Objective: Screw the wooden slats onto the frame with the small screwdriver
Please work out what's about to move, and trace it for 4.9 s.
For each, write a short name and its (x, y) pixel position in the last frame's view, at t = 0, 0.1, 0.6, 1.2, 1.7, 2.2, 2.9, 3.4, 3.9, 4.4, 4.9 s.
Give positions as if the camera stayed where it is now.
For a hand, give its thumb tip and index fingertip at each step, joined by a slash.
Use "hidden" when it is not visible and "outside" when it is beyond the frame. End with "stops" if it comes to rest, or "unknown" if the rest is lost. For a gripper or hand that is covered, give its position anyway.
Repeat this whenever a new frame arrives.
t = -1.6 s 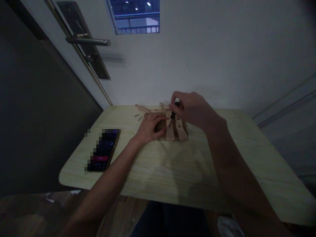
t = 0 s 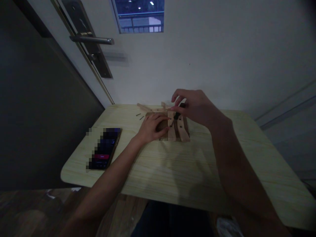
small black-handled screwdriver: (178, 114) (176, 114) (175, 114) (158, 128) (158, 120) (176, 111) (176, 118) (173, 117) (172, 119) (175, 116) (173, 117)
left hand: (169, 129)/(169, 120) (168, 129)/(169, 120) (169, 129)/(169, 120) (168, 127)/(168, 121) (169, 124)/(168, 119) (173, 135)/(172, 121) stops
right hand: (171, 109)/(172, 106) (173, 112)/(173, 111) (170, 106)/(181, 110) (163, 124)/(156, 115) (156, 125)/(160, 122) (176, 115)/(177, 110) (175, 118)/(174, 112) (169, 119)/(169, 107) (173, 118)/(169, 107) (172, 116)/(171, 104) (167, 119)/(170, 106)

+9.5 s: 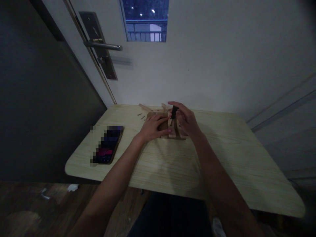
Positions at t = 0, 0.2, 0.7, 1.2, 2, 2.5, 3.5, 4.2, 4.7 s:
right hand: (175, 112)/(168, 104) (173, 112)/(169, 105) (172, 111)/(171, 102) (171, 112)/(173, 108) (171, 111)/(174, 106) (170, 114)/(173, 105) (168, 112)/(171, 103) (173, 109)/(172, 102) (174, 110)/(172, 101)

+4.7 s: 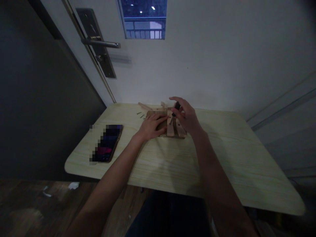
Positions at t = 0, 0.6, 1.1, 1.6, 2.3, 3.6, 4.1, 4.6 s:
right hand: (172, 109)/(170, 99) (169, 107)/(173, 103) (173, 108)/(170, 100) (169, 110)/(168, 102) (166, 111)/(173, 102) (171, 110)/(169, 102) (173, 108)/(168, 99) (167, 109)/(172, 103)

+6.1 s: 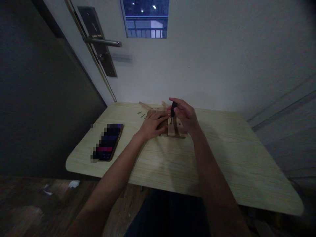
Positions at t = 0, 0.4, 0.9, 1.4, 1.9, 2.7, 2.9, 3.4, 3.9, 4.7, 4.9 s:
small black-handled screwdriver: (173, 111) (172, 111) (175, 110) (174, 111) (175, 110) (166, 130) (167, 130) (164, 127) (176, 107) (173, 111) (175, 111)
right hand: (174, 109)/(169, 101) (167, 112)/(172, 98) (169, 111)/(171, 99) (174, 108)/(168, 101) (168, 111)/(172, 99) (170, 117)/(164, 111) (167, 126)/(164, 128) (168, 130)/(166, 128) (170, 117)/(172, 107) (169, 120)/(172, 116) (169, 119)/(173, 114)

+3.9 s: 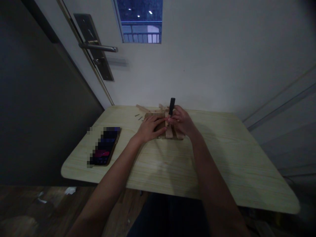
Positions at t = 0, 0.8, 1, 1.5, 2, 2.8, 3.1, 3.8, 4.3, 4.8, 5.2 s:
right hand: (166, 120)/(168, 111) (165, 123)/(168, 119) (164, 123)/(169, 117) (166, 116)/(167, 113) (164, 117)/(170, 115) (167, 113)/(166, 105) (165, 115)/(168, 101) (168, 114)/(168, 102) (165, 114)/(169, 105) (171, 113)/(169, 101) (165, 116)/(167, 100)

